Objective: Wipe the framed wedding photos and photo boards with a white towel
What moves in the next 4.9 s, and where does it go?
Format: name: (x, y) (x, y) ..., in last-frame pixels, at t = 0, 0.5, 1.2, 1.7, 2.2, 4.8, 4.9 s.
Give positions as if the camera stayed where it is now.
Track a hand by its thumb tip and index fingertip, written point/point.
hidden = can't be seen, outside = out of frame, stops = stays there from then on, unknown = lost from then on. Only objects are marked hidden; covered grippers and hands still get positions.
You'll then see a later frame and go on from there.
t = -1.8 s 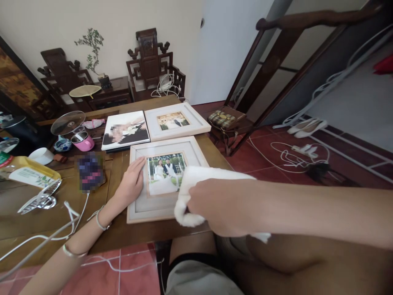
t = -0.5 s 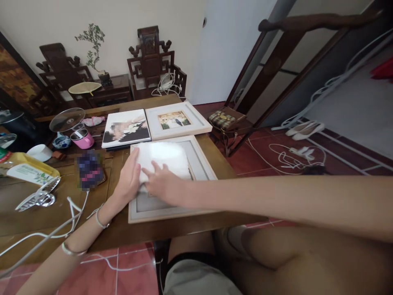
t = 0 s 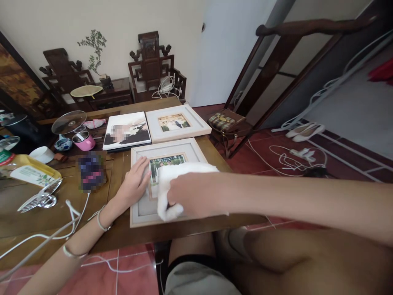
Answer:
white towel: (181, 182) (148, 134) (180, 145) (202, 152) (199, 153) hidden (199, 184)
left hand: (149, 173)/(151, 161) (148, 175)/(155, 168) (150, 173)/(155, 167) (155, 171)/(161, 167) (156, 172)/(160, 166) (149, 170)/(153, 160) (150, 170)/(154, 160)
right hand: (187, 206)/(180, 210) (151, 148)/(137, 147) unknown

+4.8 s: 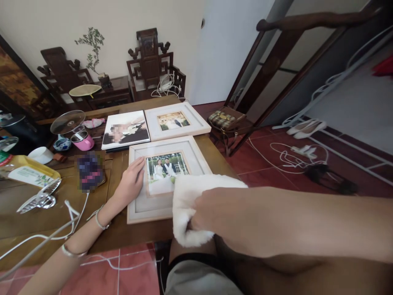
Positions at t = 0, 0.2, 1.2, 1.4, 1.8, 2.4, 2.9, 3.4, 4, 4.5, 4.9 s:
white towel: hidden (193, 185) (189, 185) (185, 176) (178, 161) (170, 149) (170, 184) (163, 169) (206, 179) (175, 127) (148, 145)
left hand: (144, 170)/(148, 161) (145, 170)/(149, 160) (145, 170)/(150, 160) (144, 171)/(149, 161) (142, 171)/(146, 161) (143, 171)/(149, 161) (140, 172)/(146, 162) (134, 164)/(141, 154) (143, 169)/(146, 160) (139, 180)/(141, 165) (147, 179)/(150, 172)

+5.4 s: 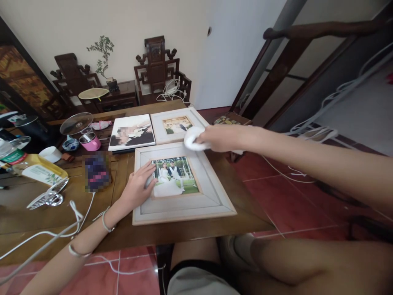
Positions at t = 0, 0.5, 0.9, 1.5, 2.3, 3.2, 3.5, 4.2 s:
white towel: (198, 138) (200, 146) (208, 165) (201, 148) (210, 171) (209, 181) (204, 141) (209, 193)
left hand: (155, 179)/(159, 169) (159, 175)/(161, 163) (148, 178)/(158, 163) (147, 180)/(159, 164) (150, 178)/(162, 164) stops
right hand: (212, 140)/(202, 147) (204, 161)/(190, 162) (223, 180)/(205, 190) (210, 162)/(187, 159) (217, 188)/(201, 192) (223, 200)/(207, 204) (205, 156)/(190, 156) (230, 226)/(209, 224)

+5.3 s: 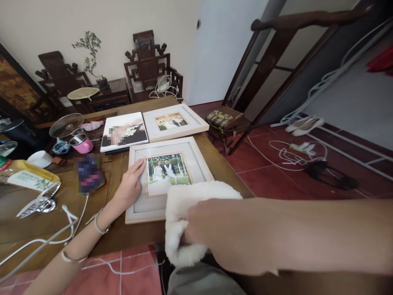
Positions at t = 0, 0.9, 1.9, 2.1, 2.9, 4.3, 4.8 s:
white towel: (195, 211) (186, 193) (170, 195) (169, 164) (164, 185) (157, 154) (172, 183)
left hand: (135, 178)/(148, 162) (135, 177)/(147, 161) (131, 179)/(143, 163) (129, 180)/(140, 163) (127, 179)/(139, 164) (129, 172)/(134, 159) (137, 168)/(140, 159)
right hand: (223, 256)/(219, 263) (205, 226)/(184, 225) (182, 224)/(162, 221) (172, 183)/(153, 181) (171, 210)/(156, 209) (151, 175)/(142, 175) (169, 221)/(158, 219)

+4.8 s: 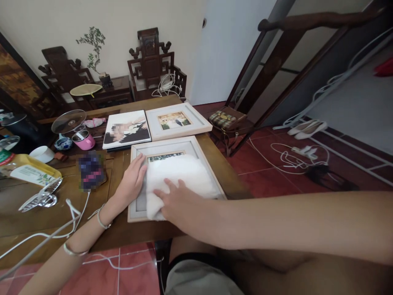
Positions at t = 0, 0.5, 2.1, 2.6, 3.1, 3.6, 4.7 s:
white towel: (179, 182) hidden (202, 176) (188, 140) (196, 183) (187, 140) (182, 139)
left hand: (145, 166)/(147, 157) (149, 173)/(153, 163) (138, 175)/(150, 162) (137, 175)/(149, 163) stops

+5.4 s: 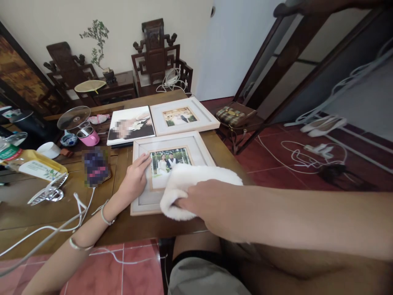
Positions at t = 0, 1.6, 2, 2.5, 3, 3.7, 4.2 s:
white towel: (195, 185) hidden (209, 183) (210, 200) (172, 154) (168, 131) (204, 133)

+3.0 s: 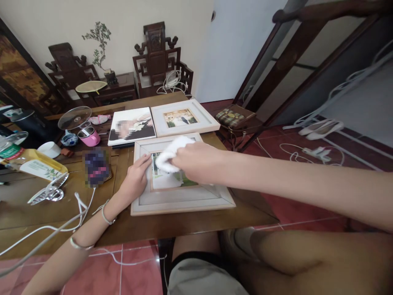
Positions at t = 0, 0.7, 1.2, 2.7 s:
white towel: (178, 154) (173, 132) (207, 135) (204, 162)
right hand: (187, 169)/(182, 171) (175, 144)/(164, 148) (207, 147)/(199, 153) (214, 176)/(197, 184)

